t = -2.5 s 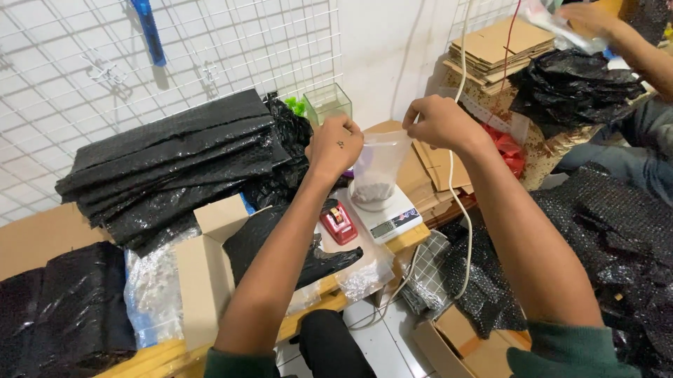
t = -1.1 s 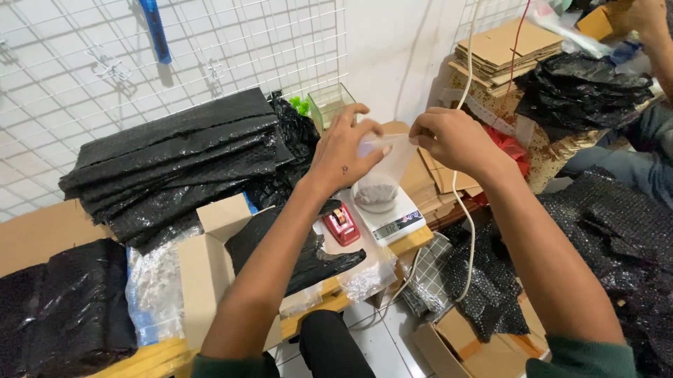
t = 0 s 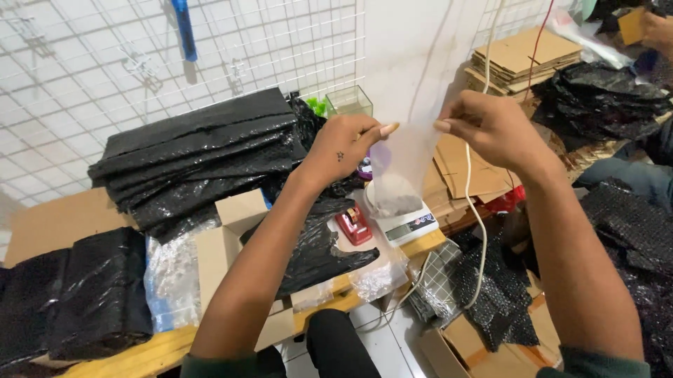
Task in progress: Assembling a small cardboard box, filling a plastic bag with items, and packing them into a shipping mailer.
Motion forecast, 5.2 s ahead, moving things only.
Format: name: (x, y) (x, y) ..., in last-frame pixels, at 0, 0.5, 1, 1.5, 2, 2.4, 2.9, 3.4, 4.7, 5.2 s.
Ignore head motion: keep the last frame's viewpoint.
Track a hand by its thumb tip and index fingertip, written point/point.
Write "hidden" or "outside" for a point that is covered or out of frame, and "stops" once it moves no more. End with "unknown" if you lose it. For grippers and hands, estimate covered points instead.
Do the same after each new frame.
clear plastic bag of small white pieces: (400, 171) (370, 161) (255, 225) (179, 250) (144, 276) (168, 259) (193, 251) (197, 237) (209, 278) (208, 276)
left hand: (388, 124)/(385, 141) (348, 102)/(343, 133) (223, 186)/(205, 210) (143, 210)/(136, 222) (64, 225)/(47, 200) (179, 282)/(184, 246) (181, 269)/(200, 295) (160, 268)/(194, 283) (170, 273)/(185, 294) (167, 264)/(185, 286)
right hand: (441, 128)/(444, 121) (418, 97)/(423, 82) (301, 158)/(303, 146) (235, 170)/(226, 157) (157, 234)/(174, 242) (156, 232)/(171, 241) (178, 211)/(184, 226) (234, 223)/(227, 217) (220, 240)/(229, 249) (207, 287)/(212, 236)

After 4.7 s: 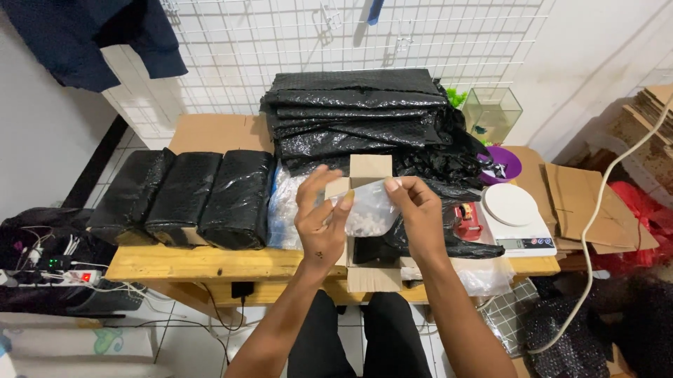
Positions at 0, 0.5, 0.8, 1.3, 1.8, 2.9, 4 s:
clear plastic bag of small white pieces: (369, 209) (364, 208) (365, 211) (363, 223) (369, 219) (373, 213) (390, 221)
left hand: (351, 191)/(349, 214) (336, 186)/(339, 209) (337, 183)/(346, 197) (350, 203)/(341, 198) (354, 206)/(350, 197) (367, 224)/(363, 195) (378, 222)/(380, 197)
right hand: (384, 181)/(384, 192) (372, 214)/(371, 176) (372, 196)/(371, 198) (383, 193)/(384, 188) (383, 198)/(391, 178) (396, 229)/(390, 229) (416, 228)/(434, 194)

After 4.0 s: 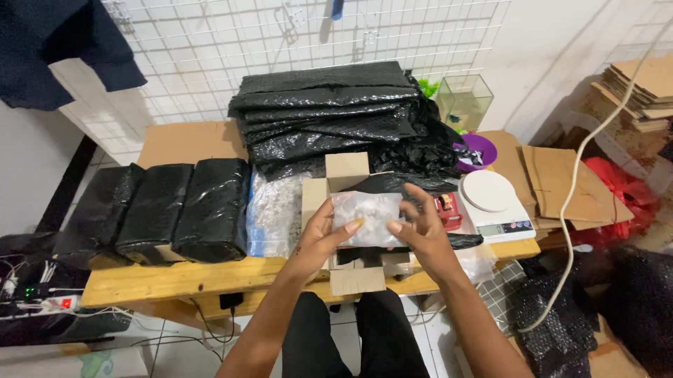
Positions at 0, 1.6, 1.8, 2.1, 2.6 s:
clear plastic bag of small white pieces: (367, 219) (487, 201) (498, 202) (485, 206) (470, 206)
black plastic carrier bag: (389, 191) (389, 191) (389, 191) (389, 191) (397, 210)
right hand: (394, 224)/(410, 188) (482, 207)/(484, 190) (493, 207)/(496, 191) (476, 207)/(478, 196) (467, 208)/(464, 204)

